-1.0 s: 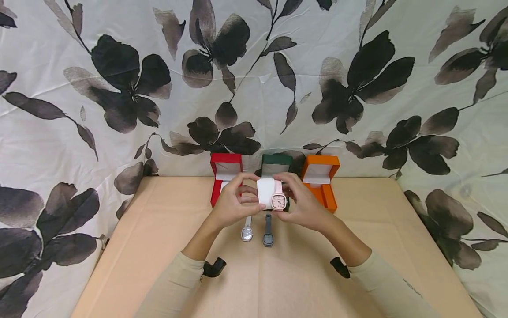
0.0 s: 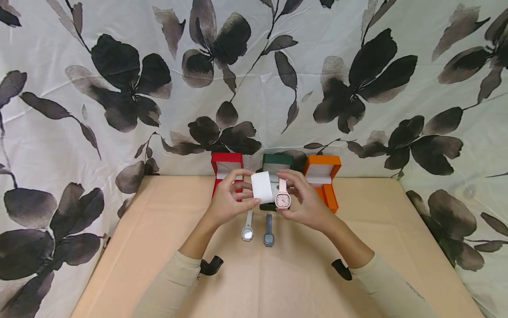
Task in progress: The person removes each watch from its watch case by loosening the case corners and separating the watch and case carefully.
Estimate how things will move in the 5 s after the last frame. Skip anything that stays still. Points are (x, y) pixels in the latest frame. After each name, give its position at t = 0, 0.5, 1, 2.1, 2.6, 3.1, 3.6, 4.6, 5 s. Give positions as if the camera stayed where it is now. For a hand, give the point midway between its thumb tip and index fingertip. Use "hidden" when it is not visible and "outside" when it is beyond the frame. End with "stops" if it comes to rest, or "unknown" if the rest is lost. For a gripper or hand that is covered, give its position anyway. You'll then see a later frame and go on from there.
pink wristwatch: (283, 198) (288, 200) (294, 205) (288, 235) (288, 237) (287, 240) (287, 240) (286, 242) (283, 246)
white watch cushion: (262, 187) (260, 185) (261, 187) (265, 196) (266, 198) (266, 202) (267, 202) (267, 203) (264, 206)
left hand: (261, 188) (259, 186) (261, 187) (265, 196) (265, 198) (267, 200) (267, 202) (267, 202) (265, 205)
right hand: (283, 194) (289, 198) (295, 204) (291, 234) (291, 236) (289, 239) (289, 241) (288, 244) (286, 248)

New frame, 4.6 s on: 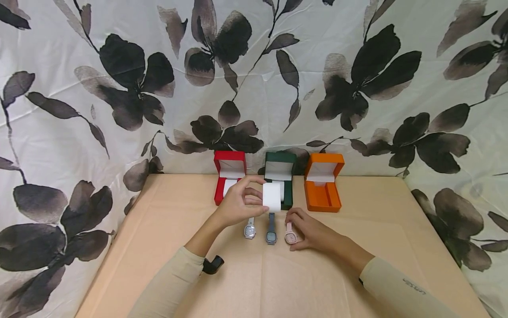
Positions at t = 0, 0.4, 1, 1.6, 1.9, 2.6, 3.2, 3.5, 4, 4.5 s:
white watch cushion: (271, 197) (269, 200) (270, 201) (272, 198) (274, 197) (281, 194) (297, 191) (302, 191) (311, 190) (318, 189)
left hand: (272, 197) (270, 199) (271, 201) (273, 197) (275, 196) (282, 193) (299, 192) (304, 190) (313, 190) (321, 187)
right hand: (293, 237) (291, 241) (296, 242) (301, 236) (304, 229) (322, 211) (340, 194) (345, 189) stops

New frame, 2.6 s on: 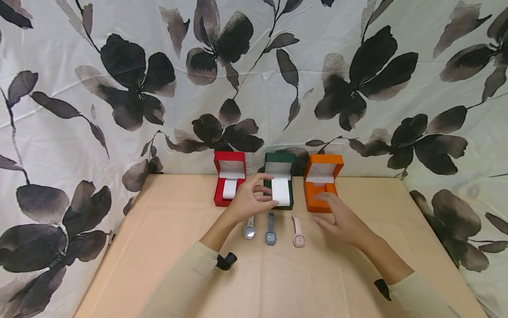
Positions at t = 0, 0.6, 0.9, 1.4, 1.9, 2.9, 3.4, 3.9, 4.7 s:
white watch cushion: (280, 192) (296, 190) (301, 190) (310, 189) (317, 188) (324, 191) (324, 191) (323, 193) (324, 195)
left hand: (281, 191) (298, 190) (304, 189) (313, 189) (320, 186) (328, 189) (328, 189) (328, 192) (328, 197)
right hand: (321, 209) (339, 193) (344, 188) (347, 189) (343, 191) stops

